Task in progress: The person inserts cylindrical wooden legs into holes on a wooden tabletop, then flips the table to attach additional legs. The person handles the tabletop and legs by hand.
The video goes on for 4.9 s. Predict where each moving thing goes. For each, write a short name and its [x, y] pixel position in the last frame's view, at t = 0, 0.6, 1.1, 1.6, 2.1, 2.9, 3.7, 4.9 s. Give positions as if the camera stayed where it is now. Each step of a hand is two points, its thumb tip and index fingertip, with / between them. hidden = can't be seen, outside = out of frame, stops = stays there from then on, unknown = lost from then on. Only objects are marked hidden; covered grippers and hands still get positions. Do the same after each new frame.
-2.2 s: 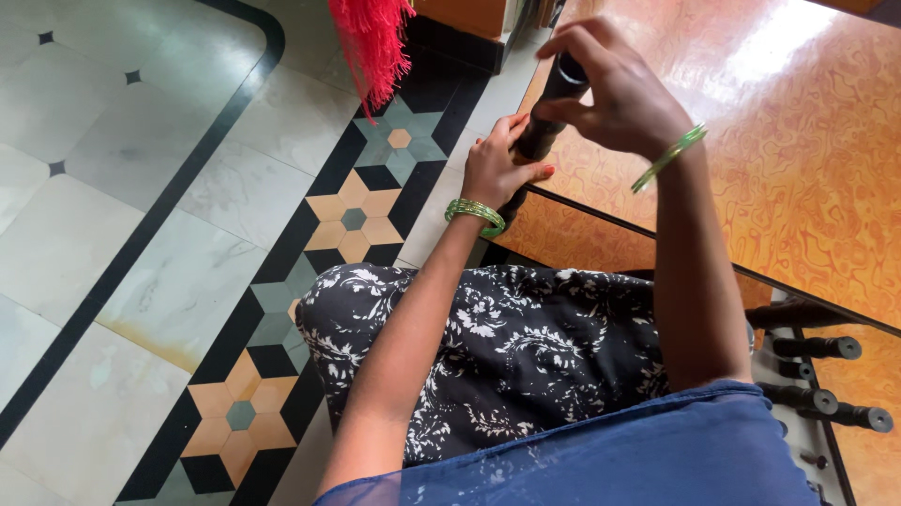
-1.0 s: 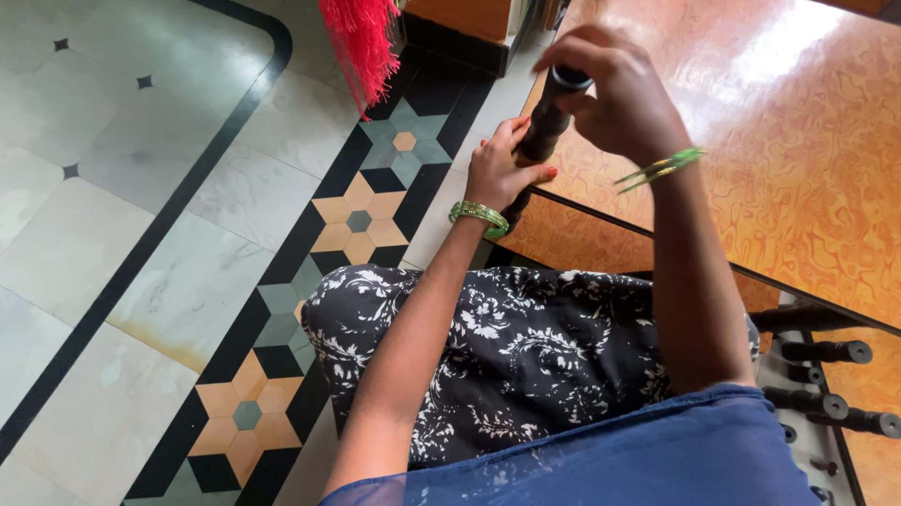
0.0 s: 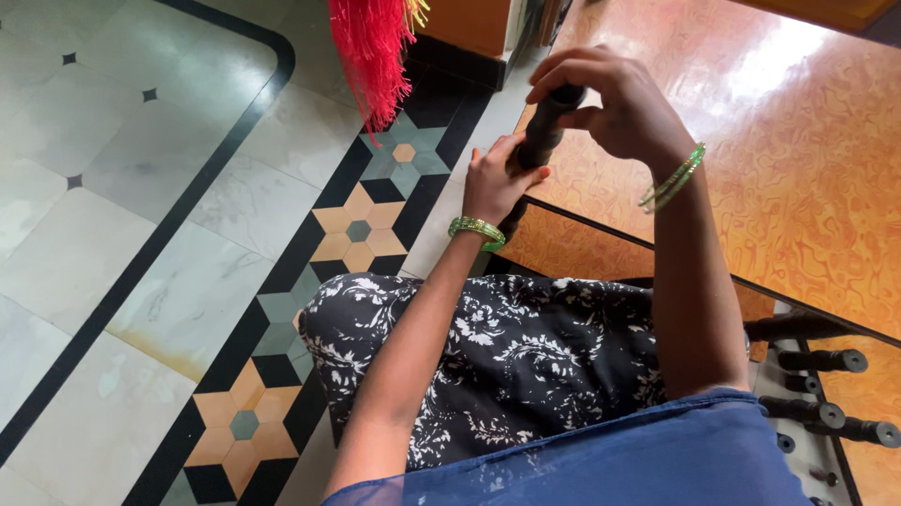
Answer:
black cylindrical leg: [548, 126] [539, 117] [539, 113] [544, 90] [806, 131] [846, 454] [799, 442] hidden
left hand: [552, 173]/[526, 137] [540, 166]/[515, 130] [545, 163]/[515, 126] [562, 151]/[533, 107] [723, 187]/[735, 134] [806, 251]/[817, 215] [808, 252]/[824, 214] [564, 25]/outside
right hand: [548, 121]/[536, 90] [537, 119]/[527, 69] [535, 114]/[528, 64] [546, 105]/[555, 42] [796, 103]/[789, 116] [872, 459]/[894, 470] [812, 436]/[859, 446] [644, 48]/[672, 15]

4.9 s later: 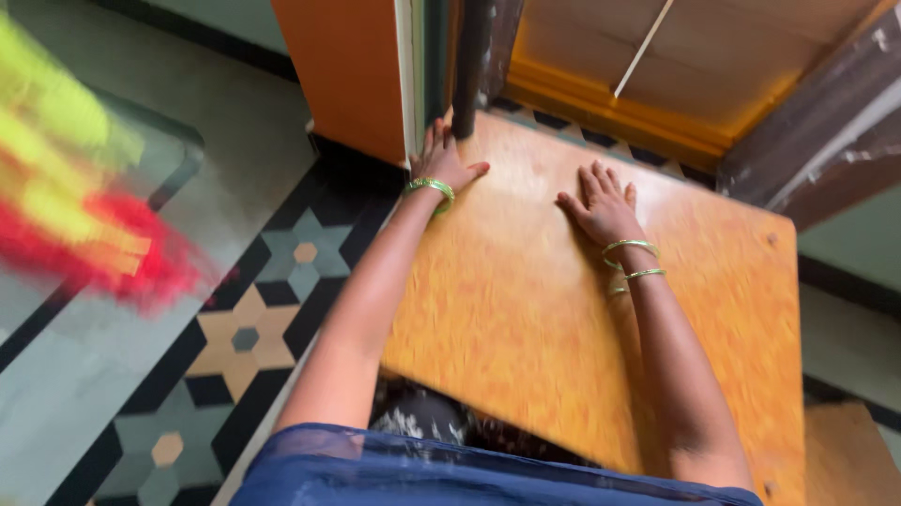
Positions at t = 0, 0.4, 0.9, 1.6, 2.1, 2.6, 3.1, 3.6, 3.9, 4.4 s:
long black cylindrical leg: [473, 21] [473, 21] [473, 21] [473, 21] [456, 51] [462, 53] [462, 48] [469, 53] stops
black cylindrical leg: [465, 101] [465, 101] [465, 101] [449, 113] [441, 128] stops
left hand: [488, 167]/[447, 122] [479, 151]/[446, 112] [473, 176]/[436, 134] [488, 143]/[461, 134] [476, 153]/[469, 138] stops
right hand: [561, 196]/[584, 165] [553, 162]/[570, 159] [549, 175]/[571, 183] [484, 121]/[496, 108] [425, 97]/[443, 66] [429, 87]/[487, 47] [435, 99]/[484, 39] [436, 116]/[474, 58] [434, 121]/[469, 59] [432, 120]/[470, 67]

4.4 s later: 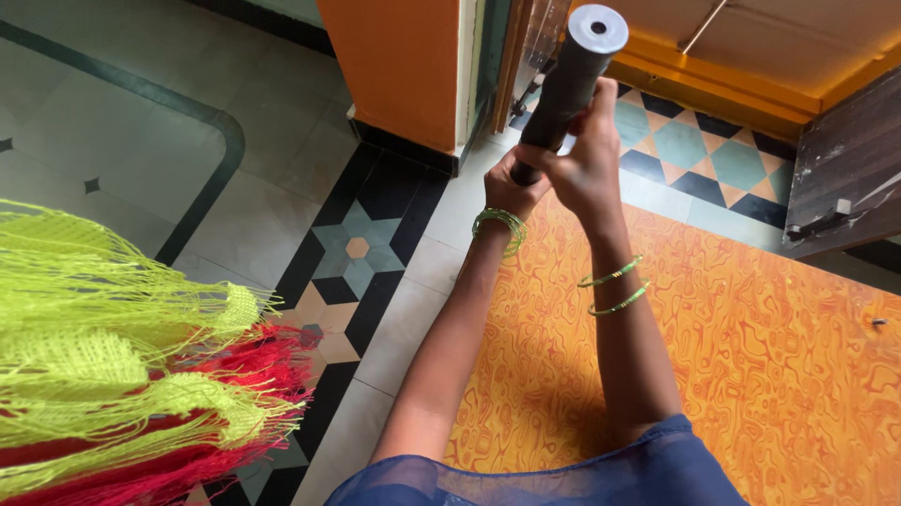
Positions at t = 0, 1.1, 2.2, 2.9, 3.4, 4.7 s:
long black cylindrical leg: [573, 77] [726, 231] [735, 235] stops
short black cylindrical foot: hidden [525, 133] [549, 123] [543, 127] stops
right hand: [518, 152]/[568, 92] [687, 250]/[712, 221] [518, 134]/[554, 112] [520, 142]/[549, 122] [521, 146]/[552, 106] [530, 152]/[532, 115]

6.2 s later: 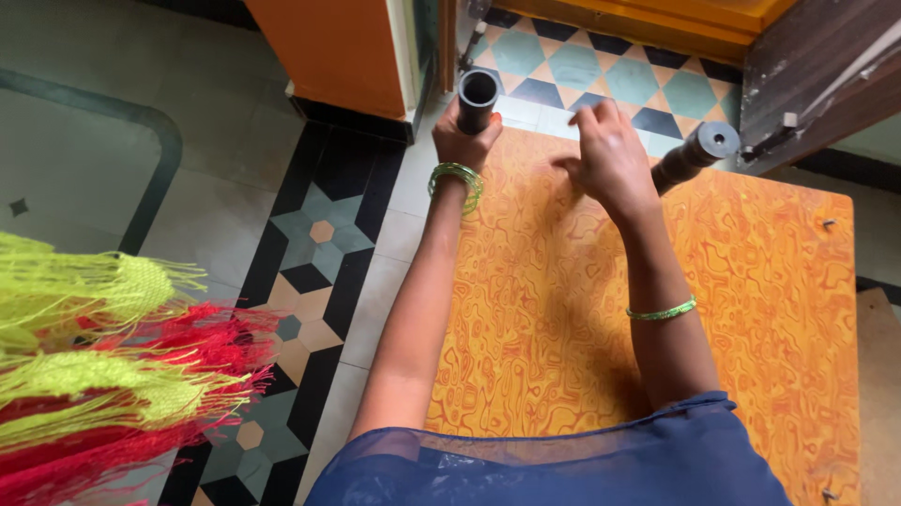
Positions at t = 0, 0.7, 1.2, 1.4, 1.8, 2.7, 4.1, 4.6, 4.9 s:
black cylindrical leg: [474, 104] [485, 103] [484, 112] [485, 113] [481, 115] [482, 119] stops
left hand: [498, 115]/[486, 100] [501, 157]/[481, 96] [506, 161]/[484, 98] [512, 162]/[474, 104] [509, 155]/[456, 103] [506, 163]/[470, 115] [504, 170]/[475, 129] [499, 164]/[475, 120] [501, 162]/[472, 116]
right hand: [555, 159]/[574, 120] [467, 94]/[489, 57] [450, 111]/[474, 64] [462, 115]/[475, 79] [466, 104]/[498, 73] [474, 117]/[467, 67] [480, 126]/[480, 75] [487, 125]/[470, 84] [481, 114]/[472, 79]

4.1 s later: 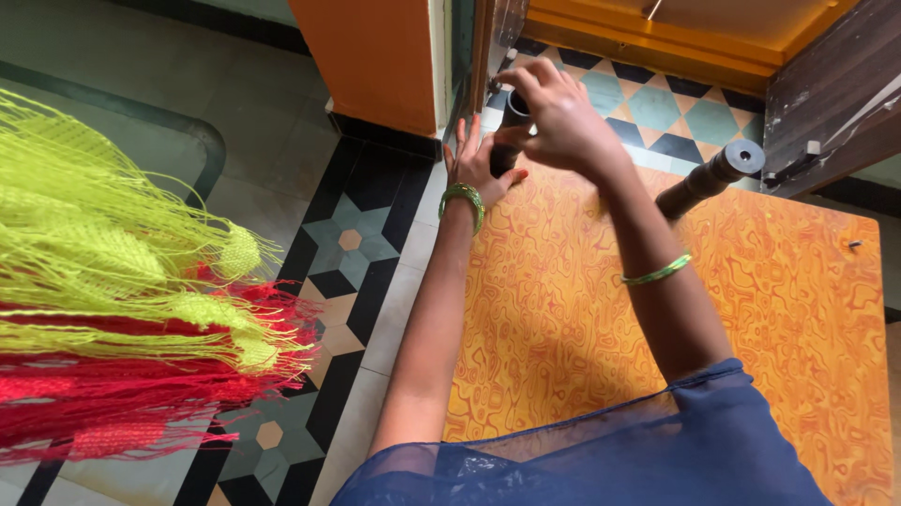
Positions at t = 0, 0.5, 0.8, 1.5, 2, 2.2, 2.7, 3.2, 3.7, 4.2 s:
short black cylindrical foot: [620, 175] [620, 175] [620, 175] [620, 175] [620, 175] [620, 175] [620, 175] [620, 175] [620, 175] [627, 217]
black cylindrical leg: [510, 132] [509, 131] [511, 131] [508, 126] [505, 126] [507, 129] [506, 132] [564, 132] [555, 185] [563, 180]
left hand: [527, 178]/[500, 140] [523, 173]/[501, 131] [524, 171]/[498, 127] [515, 171]/[494, 131] [521, 159]/[489, 117] [516, 153]/[503, 111] [522, 161]/[494, 115] [538, 156]/[532, 121] [561, 149]/[558, 143] [574, 139]/[560, 148]
right hand: [507, 133]/[507, 87] [514, 132]/[498, 93] [508, 122]/[500, 90] [501, 120]/[512, 78] [514, 123]/[491, 84] [502, 118]/[500, 82] [505, 128]/[497, 108] [584, 150]/[620, 116] [599, 186]/[616, 151] [598, 204]/[611, 201]

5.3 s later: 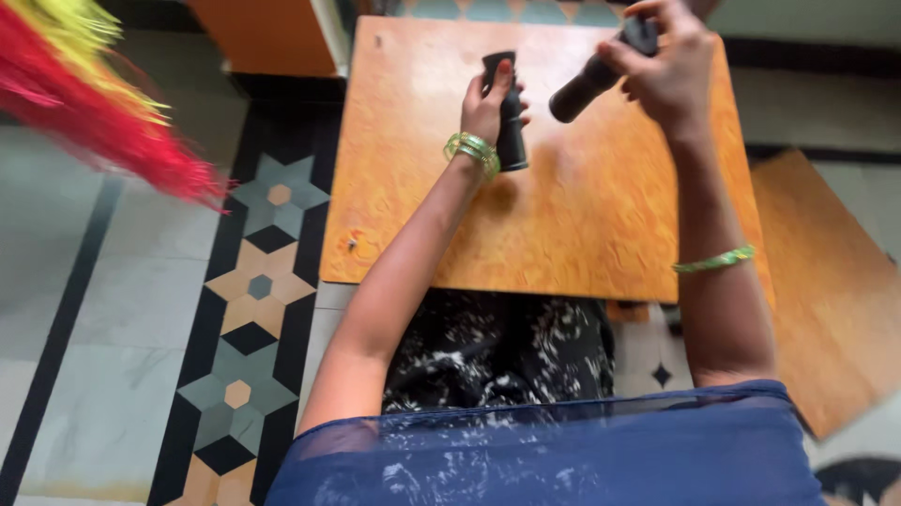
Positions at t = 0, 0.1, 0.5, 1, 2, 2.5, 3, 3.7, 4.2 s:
long black cylindrical leg: [602, 72] [655, 93] [895, 229] [839, 259] [762, 302] stops
black cylindrical leg: [505, 111] [549, 121] [738, 204] [816, 342] outside [729, 337] [694, 340] stops
left hand: [505, 64]/[506, 74] [548, 78]/[551, 79] [737, 184]/[739, 150] [779, 368]/[816, 327] [844, 356]/[860, 291] [781, 276]/[793, 244] [761, 278]/[760, 248] [772, 278]/[766, 248] [760, 264]/[763, 237]
right hand: [610, 47]/[630, 21] [677, 63]/[695, 62] outside [747, 325]/[751, 315] [847, 328]/[881, 329] [713, 333]/[730, 325] [690, 332]/[709, 329] [695, 371]/[713, 369] [747, 349]/[745, 360]

